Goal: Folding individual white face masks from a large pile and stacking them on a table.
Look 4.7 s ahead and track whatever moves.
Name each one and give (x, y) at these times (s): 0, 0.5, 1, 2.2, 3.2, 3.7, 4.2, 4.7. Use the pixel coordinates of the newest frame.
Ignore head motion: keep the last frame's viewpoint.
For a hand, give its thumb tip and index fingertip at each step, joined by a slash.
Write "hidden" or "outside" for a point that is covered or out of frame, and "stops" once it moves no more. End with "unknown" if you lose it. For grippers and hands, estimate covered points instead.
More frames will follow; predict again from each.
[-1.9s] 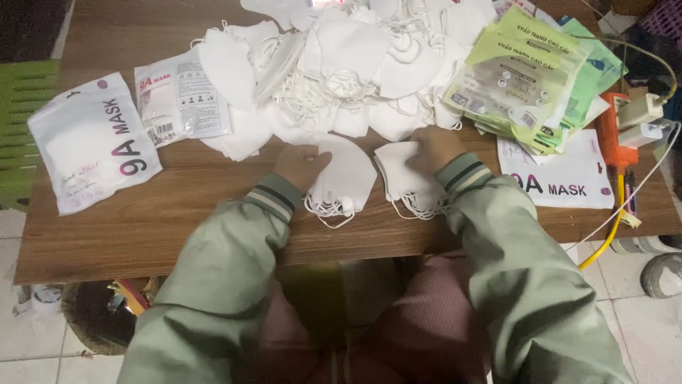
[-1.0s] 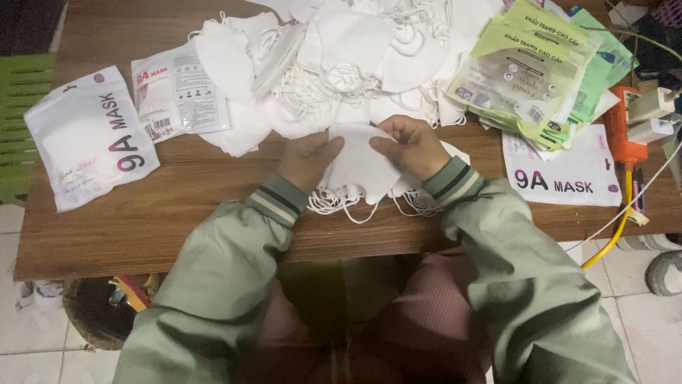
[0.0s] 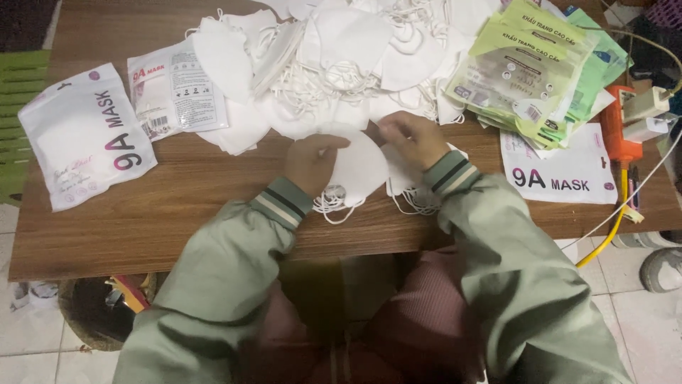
white face mask: hidden (401, 167) (403, 161) (349, 161) hidden hidden hidden hidden
white face mask: hidden hidden hidden (403, 167) (404, 122) (365, 168) (360, 168) (348, 159)
left hand: (332, 146)/(347, 137) (328, 142)/(337, 137) (324, 142)/(331, 135) (330, 135)/(325, 137) (321, 135)/(316, 134) (348, 140)/(340, 138) (351, 143)/(344, 141) (329, 136)/(318, 135)
right hand: (382, 126)/(378, 122) (399, 164)/(401, 139) (410, 137)/(406, 131) (399, 174)/(401, 146) (423, 96)/(426, 90) (365, 141)/(364, 135) (361, 144)/(360, 138) (416, 155)/(413, 137)

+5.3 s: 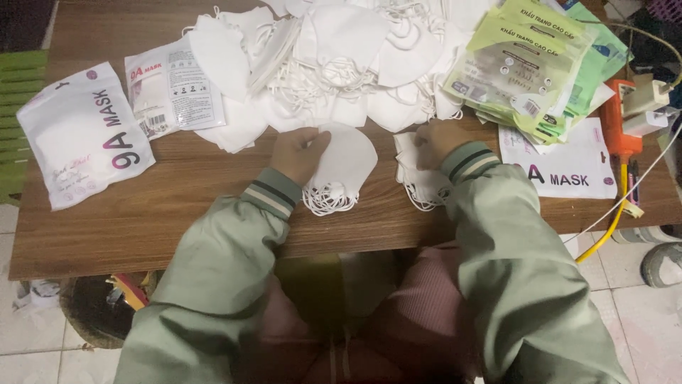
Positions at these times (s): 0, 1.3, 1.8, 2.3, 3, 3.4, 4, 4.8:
stack of folded white masks: (342, 162) (343, 168) (345, 168) (344, 161) (339, 162) (342, 168) (339, 148) (339, 155)
white face mask: (416, 157) (359, 162) (357, 163) (347, 155) hidden hidden hidden hidden
white face mask: hidden hidden hidden (417, 158) (395, 166) (366, 168) (343, 142) hidden
white face mask: hidden hidden hidden hidden hidden hidden (406, 168) (408, 154)
left hand: (327, 136)/(321, 135) (351, 135)/(348, 126) (351, 142)/(345, 132) (333, 133)/(326, 128) (342, 139)/(337, 131) (358, 139)/(353, 131) (316, 127)/(314, 120) (326, 131)/(324, 121)
right hand: (419, 163)/(417, 144) (357, 142)/(359, 132) (355, 142)/(356, 133) (424, 154)/(418, 141) (386, 154)/(387, 142) (361, 154)/(365, 145) (405, 157)/(420, 141) (415, 134)/(413, 125)

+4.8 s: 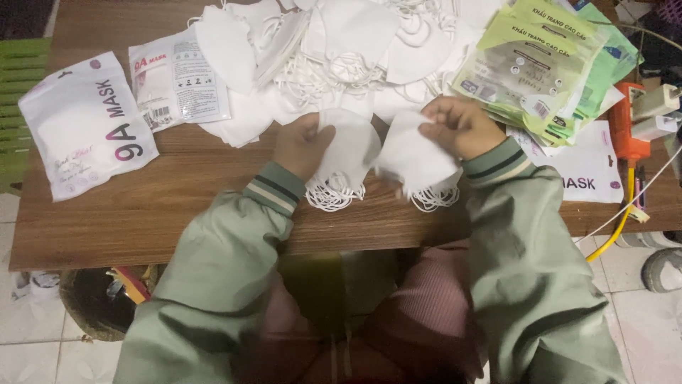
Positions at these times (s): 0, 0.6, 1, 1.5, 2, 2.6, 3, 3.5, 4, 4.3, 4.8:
stack of folded white masks: (344, 151) (348, 165) (354, 158) (330, 121) (311, 119) (323, 132) (318, 133) (319, 131) (333, 155) (334, 143) (332, 143)
small bundle of white masks: hidden hidden hidden (340, 180) (361, 171) (383, 191) stops
white face mask: (415, 153) (371, 164) (361, 153) hidden hidden hidden hidden hidden hidden hidden hidden
white face mask: hidden hidden hidden hidden hidden (378, 164) (377, 164) (380, 150) (363, 160) (337, 140) (336, 140)
left hand: (331, 127)/(330, 117) (366, 137)/(357, 122) (349, 133)/(336, 95) (308, 114)/(314, 98) (297, 99)/(299, 90) (315, 108)/(316, 102) (315, 112)/(317, 107) (317, 109)/(319, 108) (354, 129)/(341, 128) (322, 121)/(320, 122) (321, 121)/(322, 123)
right hand: (422, 132)/(420, 123) (373, 144)/(373, 138) (359, 161)/(360, 134) (362, 131)/(358, 124) (360, 179)/(364, 166) (377, 168)/(384, 140) (393, 151)/(388, 142) (398, 127)/(398, 119) (377, 132)/(373, 127) (380, 173)/(384, 145) (379, 175)/(384, 142)

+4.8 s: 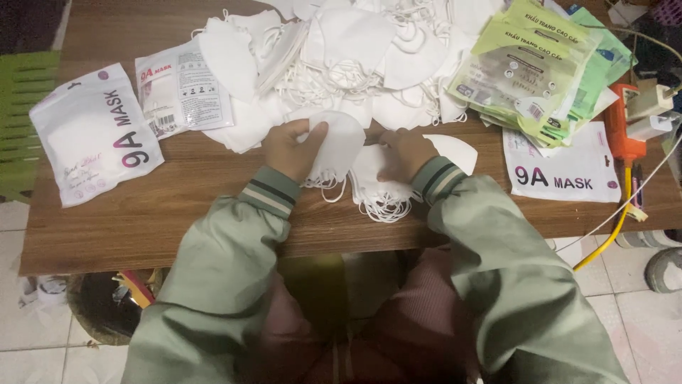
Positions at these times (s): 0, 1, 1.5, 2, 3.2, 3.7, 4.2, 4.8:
stack of folded white masks: (332, 146) (323, 147) (335, 163) (336, 151) (324, 160) (340, 163) (319, 135) (324, 144)
white face mask: (376, 170) (376, 145) (354, 162) (340, 147) hidden hidden hidden hidden
white face mask: hidden hidden hidden (380, 169) (363, 153) (354, 158) (322, 131) hidden
white face mask: hidden hidden hidden hidden hidden hidden (373, 159) (377, 129)
left hand: (321, 125)/(322, 127) (315, 127)/(312, 128) (346, 140)/(334, 138) (317, 129)/(313, 129) (328, 132)/(322, 132) (345, 133)/(335, 132) (303, 119)/(302, 118) (312, 124)/(310, 124)
right hand: (378, 176)/(383, 144) (390, 122)/(391, 114) (369, 140)/(367, 134) (381, 153)/(381, 138) (373, 131)/(373, 126) (366, 135)/(366, 132) (379, 167)/(390, 133) (392, 118)/(394, 110)

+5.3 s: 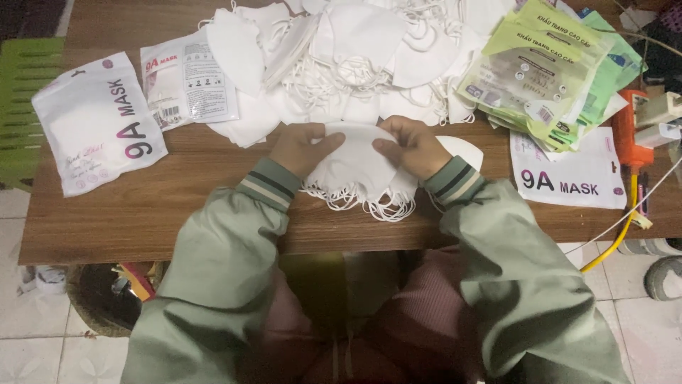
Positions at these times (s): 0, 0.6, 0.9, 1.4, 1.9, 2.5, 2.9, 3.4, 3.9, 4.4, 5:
stack of folded white masks: (341, 163) (335, 141) (336, 140) (340, 143) (353, 169) (350, 155) (349, 152) (349, 169) (347, 150) (345, 150) (343, 160)
small bundle of white masks: (394, 192) (382, 173) (382, 179) (420, 166) (433, 151) (431, 159) stops
white face mask: (360, 159) (339, 137) hidden hidden hidden hidden hidden hidden hidden hidden hidden
white face mask: hidden hidden hidden hidden (429, 140) (429, 139) (416, 114) (371, 168) (351, 145) hidden hidden
white face mask: hidden hidden hidden hidden hidden hidden hidden hidden (427, 142) (427, 138) (373, 154)
left hand: (357, 136)/(342, 134) (316, 119)/(313, 120) (314, 119)/(311, 118) (322, 118)/(320, 119) (346, 142)/(334, 138) (333, 125)/(332, 121) (325, 120)/(337, 111) (366, 139)/(357, 137) (329, 118)/(328, 120) (329, 119)/(330, 122) (341, 126)/(340, 128)
right hand: (370, 142)/(368, 139) (378, 175)/(391, 133) (373, 181)/(391, 147) (417, 172)/(422, 140) (447, 133)/(447, 128) (451, 127)/(451, 127) (444, 96)/(445, 90) (378, 144)/(372, 142) (420, 151)/(437, 125) (441, 117)/(442, 107) (384, 132)/(385, 128)

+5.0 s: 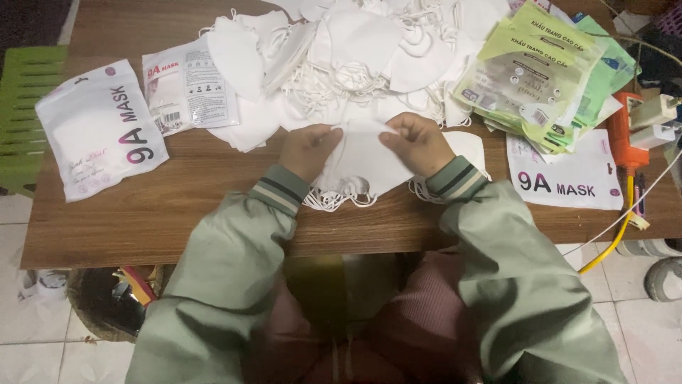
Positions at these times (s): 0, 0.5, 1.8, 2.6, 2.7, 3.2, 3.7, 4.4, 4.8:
white face mask: (369, 158) (357, 157) (351, 154) hidden hidden hidden hidden hidden hidden
white face mask: hidden hidden (423, 153) (397, 140) (384, 150) (366, 169) (352, 154) hidden hidden
white face mask: hidden hidden hidden hidden hidden hidden (425, 153) (421, 138) (394, 155)
left hand: (337, 131)/(336, 133) (341, 133)/(338, 132) (333, 131)/(335, 131) (329, 126)/(327, 127) (331, 130)/(330, 130) (357, 141)/(348, 137) (331, 130)/(329, 129) stops
right hand: (379, 137)/(380, 133) (381, 136)/(379, 131) (429, 156)/(441, 131) (406, 120)/(407, 113) (389, 129)/(389, 126) (360, 148)/(360, 143) (417, 155)/(428, 129) (431, 113)/(435, 104) (399, 127)/(398, 115)

